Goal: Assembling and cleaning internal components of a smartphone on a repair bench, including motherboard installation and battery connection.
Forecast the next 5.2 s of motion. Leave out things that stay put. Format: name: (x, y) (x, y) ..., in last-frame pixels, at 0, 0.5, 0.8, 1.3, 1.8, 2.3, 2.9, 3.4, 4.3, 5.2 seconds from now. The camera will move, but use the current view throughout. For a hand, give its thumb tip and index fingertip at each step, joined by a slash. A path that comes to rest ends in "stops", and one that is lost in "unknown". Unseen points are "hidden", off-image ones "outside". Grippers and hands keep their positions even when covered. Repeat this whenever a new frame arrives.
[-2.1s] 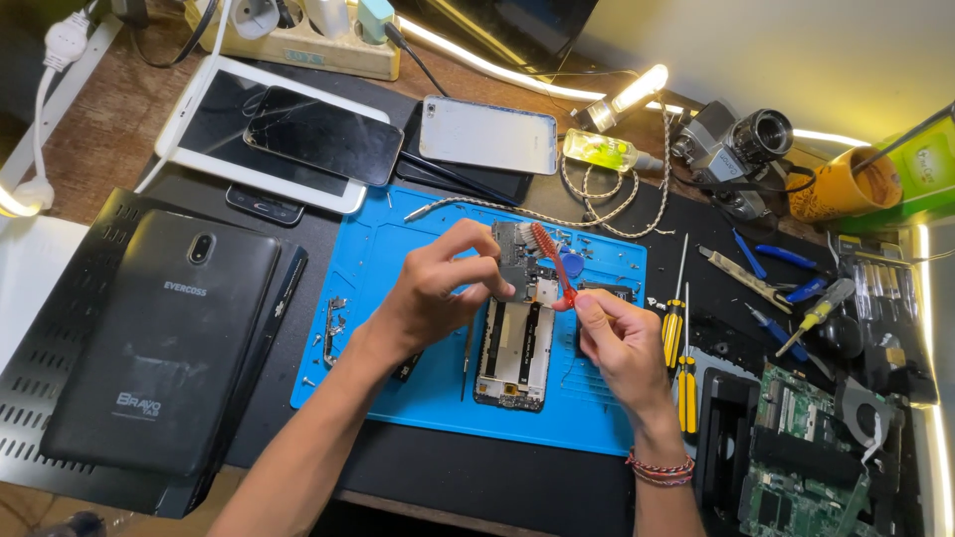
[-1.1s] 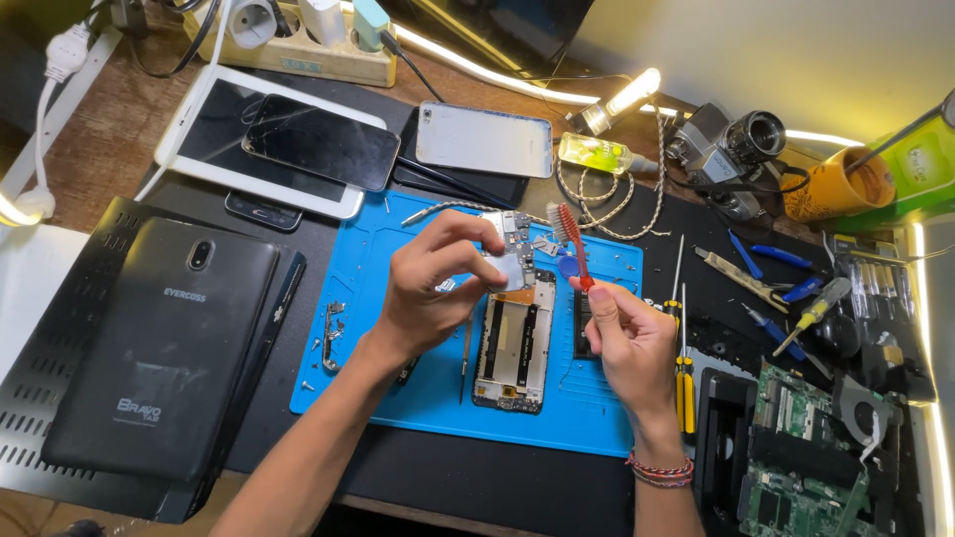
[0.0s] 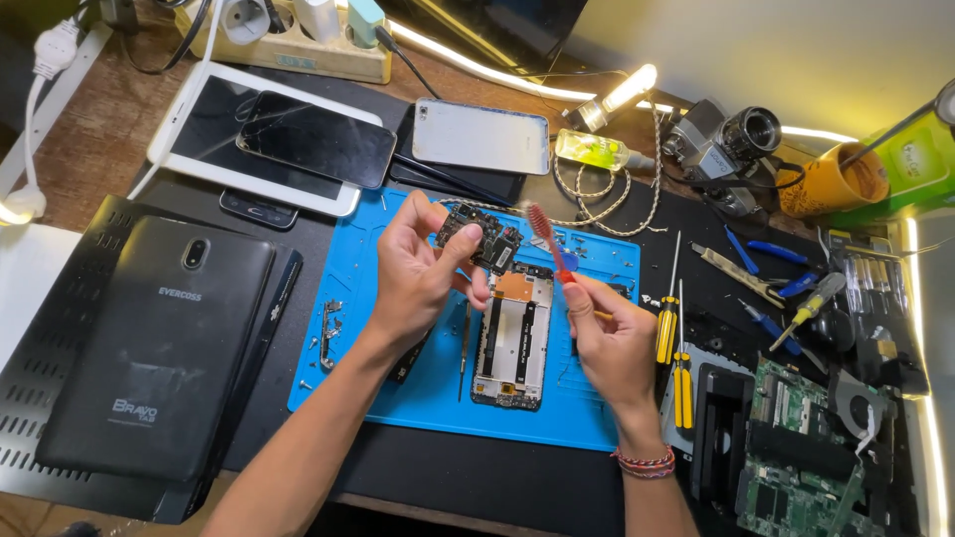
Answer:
red toothbrush: (564, 274) (566, 276) (581, 270) (574, 274) (588, 267) (544, 299) (585, 288) (595, 302) (582, 302) (546, 304)
phone motherboard: (479, 237) (473, 230) (481, 234) (524, 276) (460, 228) (463, 234) (440, 229) stops
left hand: (478, 223)/(449, 235) (465, 211)/(441, 234) (469, 216)/(456, 207) (517, 264)/(501, 259) (444, 218)/(433, 194) (449, 229)/(442, 203) (437, 223)/(430, 199) (508, 307)/(491, 264) (508, 310)/(494, 235) (510, 313)/(496, 248)
right hand: (571, 287)/(559, 276) (568, 289)/(562, 278) (578, 286)/(566, 276) (554, 292)/(554, 277) (590, 288)/(589, 264) (548, 308)/(545, 293) (590, 298)/(591, 285) (614, 303)/(607, 300) (600, 310)/(593, 300) (556, 304)/(555, 300)

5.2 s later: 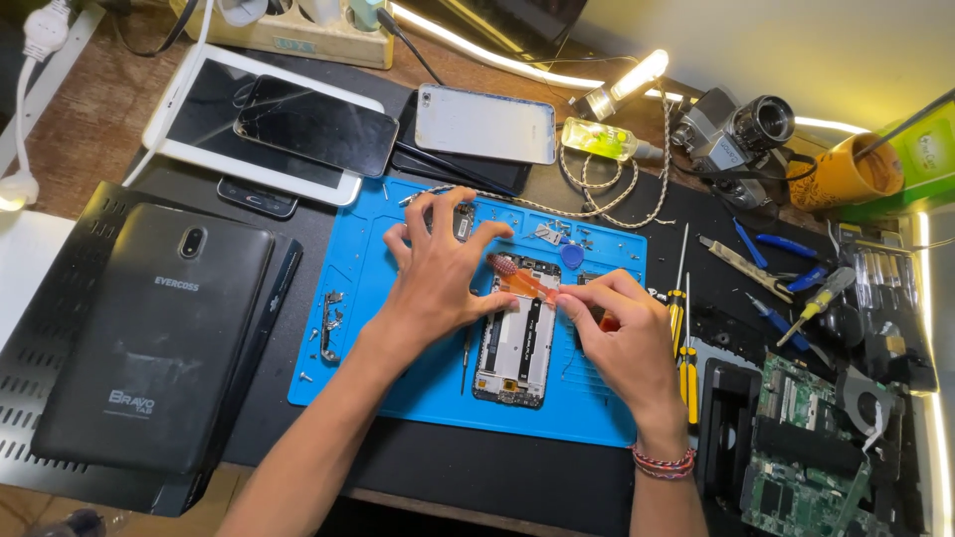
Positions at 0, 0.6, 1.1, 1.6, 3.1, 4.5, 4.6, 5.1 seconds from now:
red toothbrush: (552, 295) (587, 296) (608, 305) (607, 303) (573, 296) (551, 437) (560, 447) (565, 450)
open smartphone chassis: (516, 331) (515, 330) (512, 330) (512, 330) (519, 331) (512, 378) (516, 389) (522, 378)
left hand: (515, 304)/(502, 238) (505, 298)/(503, 251) (499, 297)/(497, 262) (500, 295)/(499, 263) (505, 298)/(503, 263) (482, 441)/(472, 413) (484, 444)/(470, 403) (487, 440)/(477, 407)
right hand: (563, 296)/(561, 292) (600, 298)/(597, 292) (626, 309)/(621, 304) (620, 305)/(615, 303) (585, 297)/(580, 294) (559, 442)/(556, 440) (569, 457)/(566, 456) (576, 458)/(572, 461)

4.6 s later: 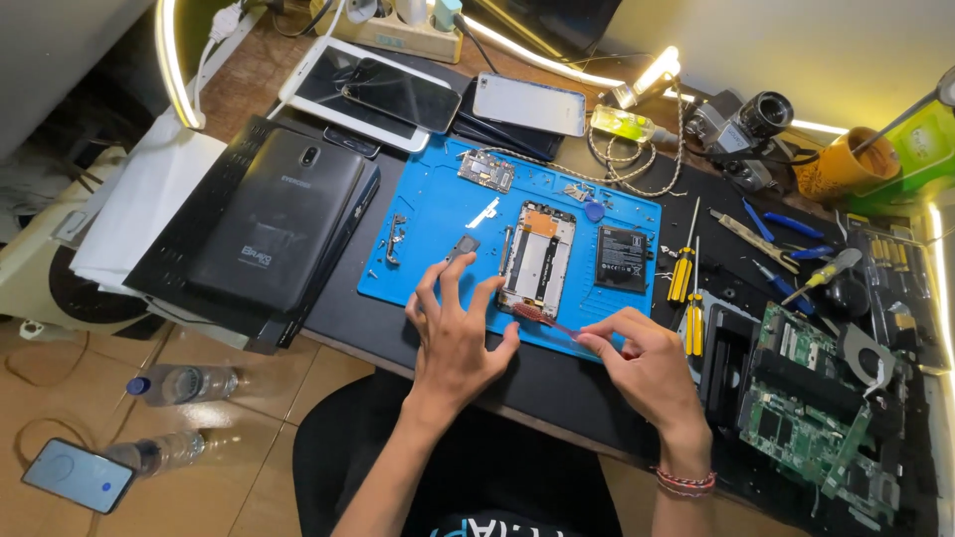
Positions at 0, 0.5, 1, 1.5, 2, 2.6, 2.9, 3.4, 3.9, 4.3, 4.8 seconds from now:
red toothbrush: (571, 333) (576, 334) (587, 329) (595, 333) (603, 332) (602, 330) (603, 278) (581, 314) (556, 287) (562, 253) (563, 225)
left hand: (508, 327)/(499, 287) (511, 323)/(505, 293) (512, 321)/(508, 288) (513, 320)/(506, 287) (512, 323)/(500, 286) (510, 321)/(512, 288) (505, 318)/(510, 302) stops
right hand: (579, 339)/(577, 343) (585, 339)/(582, 346) (595, 333)/(593, 339) (607, 338)/(606, 341) (612, 338)/(611, 341) (611, 336)/(608, 340) (615, 283)/(612, 290) (587, 318)/(588, 320) (562, 292)/(565, 305) (567, 257)/(570, 265) (575, 228)/(572, 239)

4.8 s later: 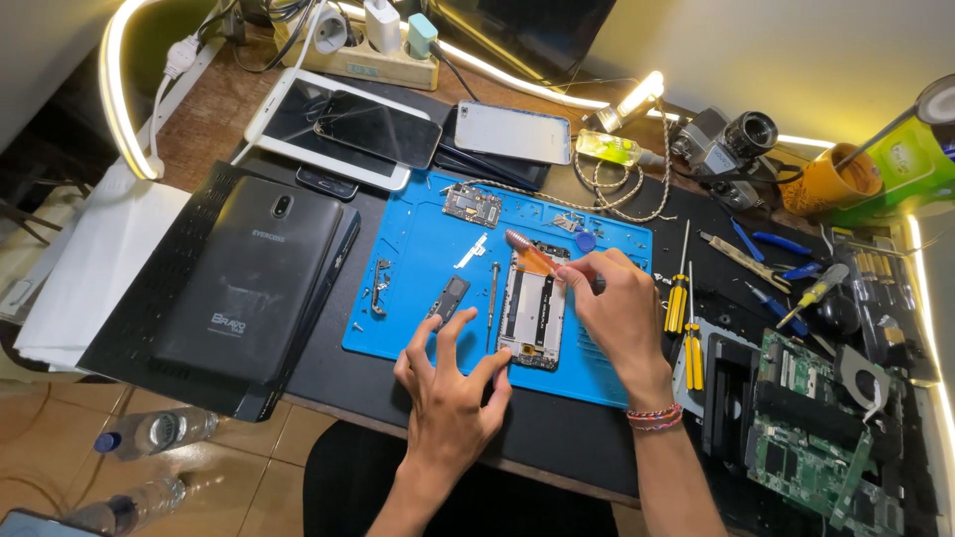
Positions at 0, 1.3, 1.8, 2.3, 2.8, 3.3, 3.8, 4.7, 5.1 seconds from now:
red toothbrush: (555, 267) (592, 290) (627, 308) (611, 294) (627, 292) (649, 276) (665, 258) (669, 265) (669, 265)
left hand: (499, 373)/(505, 360) (532, 372)/(526, 339) (535, 374)/(526, 343) (536, 373)/(526, 344) (537, 372)/(528, 341) (540, 368)/(528, 341) (535, 372)/(531, 340) (450, 294)/(454, 273) (457, 295)/(452, 272)
right hand: (567, 270)/(565, 281) (599, 287)/(600, 294) (637, 309)/(641, 315) (621, 293)/(624, 297) (637, 293)/(637, 289) (664, 304)/(652, 274) (666, 284)/(659, 257) (510, 289)/(500, 271) (510, 292)/(506, 269)

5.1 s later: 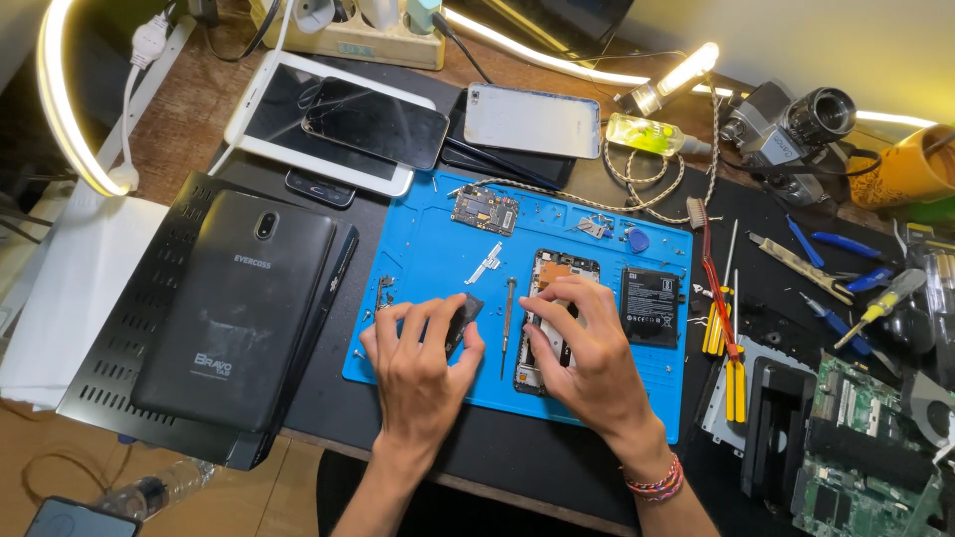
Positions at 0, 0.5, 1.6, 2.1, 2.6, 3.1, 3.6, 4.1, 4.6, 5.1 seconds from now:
small black speaker module: (460, 321) (466, 323) (561, 318) (560, 312) (561, 308) (561, 308) (561, 312) (562, 310) stops
left hand: (467, 325)/(461, 301) (475, 323)/(462, 303) (572, 311)/(560, 312) (566, 309)/(548, 302) (562, 306)/(547, 299) (558, 312)/(549, 303) (547, 392)/(530, 380) (551, 390)/(540, 371) (568, 331)/(563, 309) (555, 306)/(563, 277)
right hand: (527, 327)/(523, 302) (575, 308)/(574, 284) (604, 283)/(599, 262) (604, 283)/(598, 266) (607, 285)/(596, 271) (602, 286)/(592, 275) (598, 288)/(590, 276) (593, 293)/(587, 281) (596, 296)/(590, 277) (588, 312)/(589, 280)

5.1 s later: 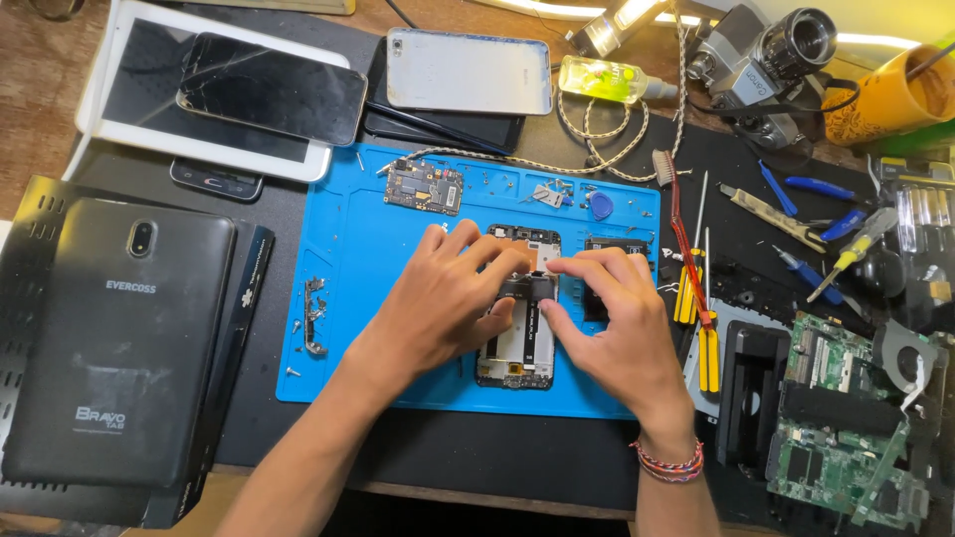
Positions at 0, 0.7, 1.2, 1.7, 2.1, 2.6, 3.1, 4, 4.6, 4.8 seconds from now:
black phone battery: (615, 279) (626, 282) (658, 293) (526, 331) (516, 326) stops
left hand: (512, 297)/(518, 264) (534, 289)/(533, 273) (531, 288)/(541, 279) (517, 299)/(538, 218) (497, 291)/(524, 216) (495, 266)/(534, 229) (499, 271)/(533, 243) (533, 282)/(545, 254) (506, 275)/(518, 262) (499, 258)/(513, 256)
right hand: (549, 303)/(547, 267) (615, 328)/(619, 251) (672, 288)/(672, 260) (540, 319)/(540, 280) (600, 278)/(591, 263) (609, 277)/(602, 267) (604, 274)/(609, 261) (627, 262)/(623, 272) (604, 256)/(596, 264) (596, 254)/(590, 261)

